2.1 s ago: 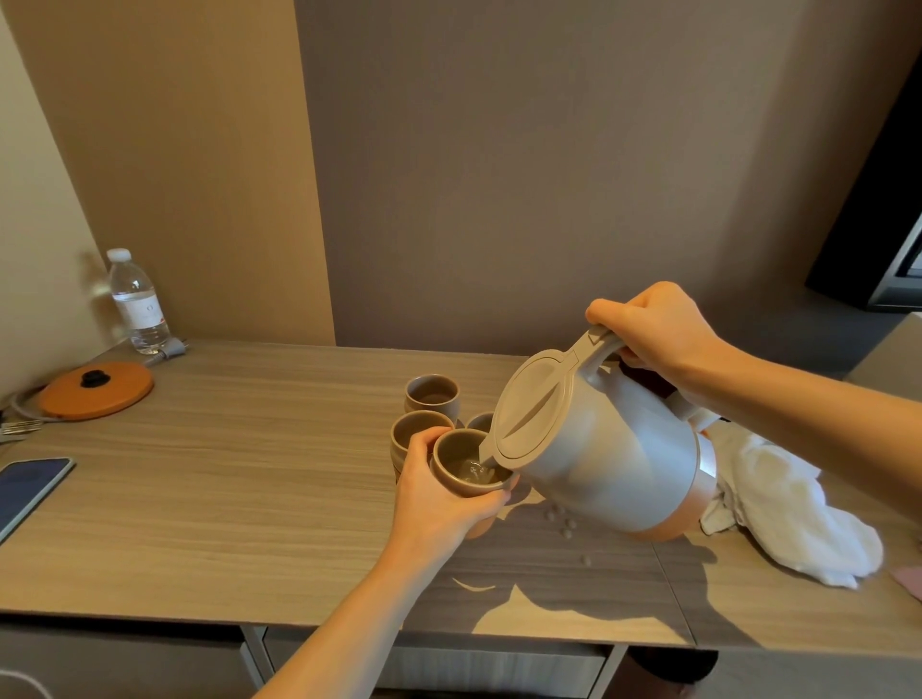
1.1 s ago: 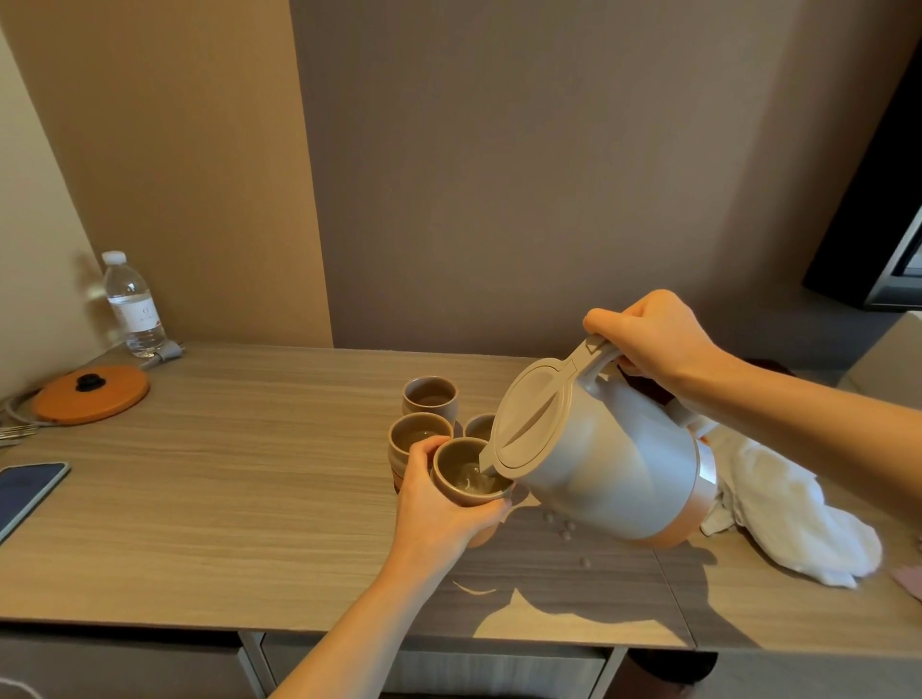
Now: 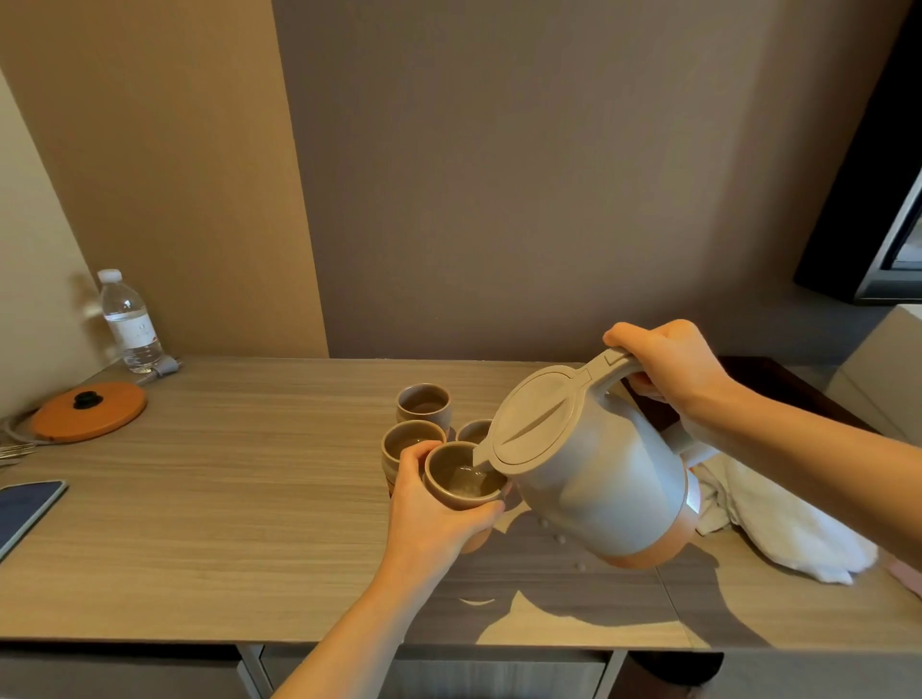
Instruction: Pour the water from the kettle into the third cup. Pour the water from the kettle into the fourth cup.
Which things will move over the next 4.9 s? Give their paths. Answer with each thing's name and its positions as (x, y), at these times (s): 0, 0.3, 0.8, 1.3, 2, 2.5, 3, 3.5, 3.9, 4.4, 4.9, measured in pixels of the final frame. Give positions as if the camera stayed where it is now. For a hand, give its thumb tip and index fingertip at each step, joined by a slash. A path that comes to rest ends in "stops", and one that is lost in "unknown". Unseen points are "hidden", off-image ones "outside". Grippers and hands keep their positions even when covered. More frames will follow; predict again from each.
grey kettle with orange base: (592, 466) (591, 450) (616, 421) (626, 427) (617, 439) (597, 439) (596, 433) (595, 421) (589, 422) (595, 441) (604, 455)
grey ceramic cup with orange base: (464, 489) (462, 456) (467, 387) (492, 373) (493, 399) (484, 403) stops
grey ceramic cup with orange base: (422, 406) (422, 406) (422, 406) (422, 406) (422, 406) (431, 407) (425, 383) (429, 362) (435, 439) (473, 454) (482, 464)
left hand: (510, 501)/(444, 439) (507, 477)/(444, 411) (501, 388)/(451, 342) (515, 370)/(474, 332) (512, 412)/(481, 383) (448, 418)/(406, 393) (445, 387)/(403, 363) (453, 362)/(411, 331) (469, 454)/(435, 401) (505, 490)/(471, 421) (517, 506)/(483, 431)
right hand: (607, 342)/(635, 371) (638, 323)/(651, 354) (688, 303)/(692, 333) (694, 331)/(695, 358) (677, 350)/(675, 375) (657, 346)/(652, 369) (657, 342)/(653, 366) (667, 318)/(667, 348) (654, 304)/(657, 330) (623, 315)/(637, 343) (604, 333)/(621, 369)

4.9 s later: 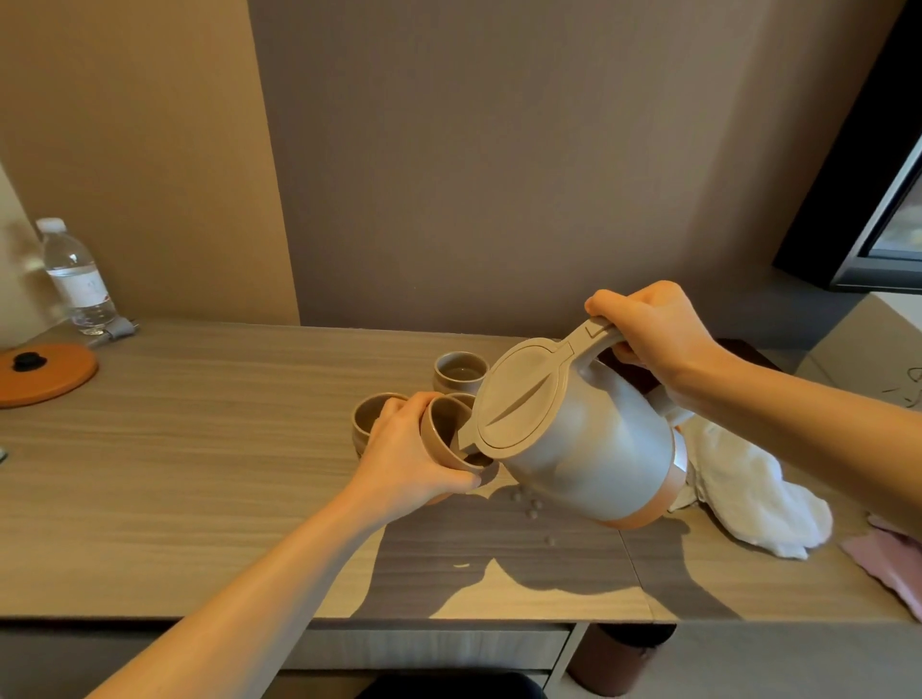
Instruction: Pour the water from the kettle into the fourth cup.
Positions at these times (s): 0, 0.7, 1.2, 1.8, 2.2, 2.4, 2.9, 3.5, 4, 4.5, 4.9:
grey ceramic cup with orange base: (455, 441) (453, 456) (452, 464) (453, 467) (454, 466) (453, 466) (454, 469) (451, 473) (453, 476) (455, 481) (455, 484)
left hand: (490, 484)/(458, 406) (492, 498)/(457, 420) (491, 503)/(452, 429) (495, 502)/(450, 425) (497, 501)/(451, 424) (498, 504)/(452, 427) (496, 504)/(450, 430) (493, 508)/(447, 432) (497, 509)/(451, 436) (501, 510)/(450, 440) (503, 514)/(452, 443)
right hand: (588, 307)/(603, 345) (570, 313)/(578, 358) (568, 319)/(586, 364) (568, 318)/(587, 359) (570, 315)/(591, 357) (570, 317)/(587, 356) (561, 317)/(588, 354) (559, 324)/(591, 359) (547, 316)/(583, 354) (545, 314)/(594, 345) (540, 316)/(588, 349)

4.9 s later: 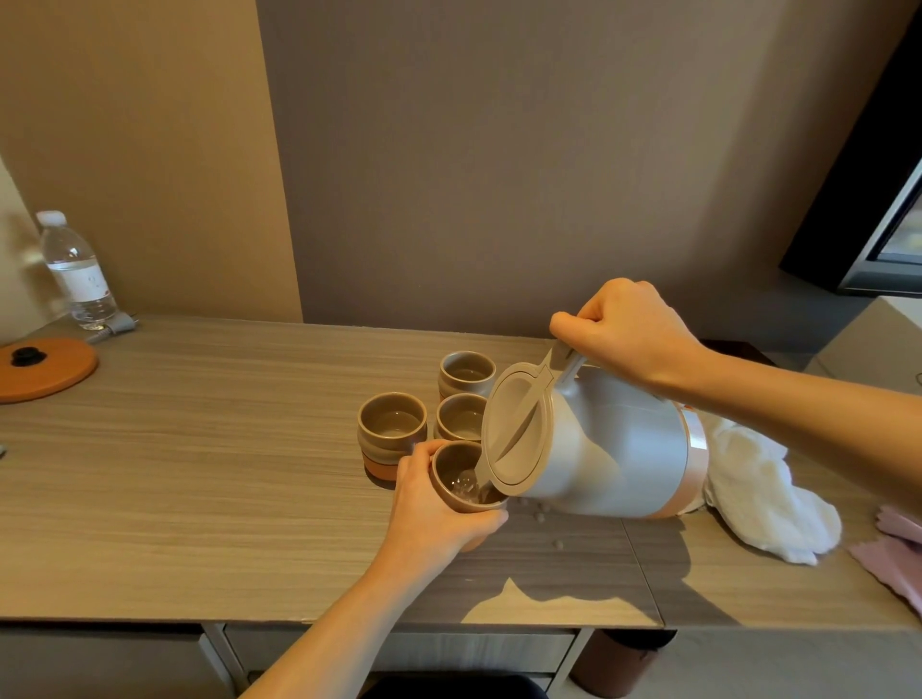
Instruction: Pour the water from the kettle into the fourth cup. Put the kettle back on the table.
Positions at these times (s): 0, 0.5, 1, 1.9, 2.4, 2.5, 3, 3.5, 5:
grey kettle with orange base: (592, 440) (592, 441) (607, 443) (593, 395) (585, 411) (581, 411) (573, 418) (579, 412) (568, 396)
grey ceramic cup with orange base: (467, 487) (467, 490) (474, 486) (438, 338) (409, 353) (409, 360) (407, 374) stops
left hand: (513, 518)/(461, 444) (514, 520)/(459, 446) (521, 516)/(464, 441) (467, 338)/(416, 302) (427, 357)/(387, 328) (425, 367)/(386, 338) (426, 387)/(380, 353) (522, 324)/(493, 296) (586, 381)/(580, 354)
right hand: (554, 316)/(604, 351) (556, 315)/(607, 354) (574, 310)/(616, 357) (672, 280)/(674, 312) (651, 319)/(651, 344) (648, 322)/(648, 345) (642, 329)/(636, 354) (661, 331)/(654, 354) (654, 349)/(629, 370)

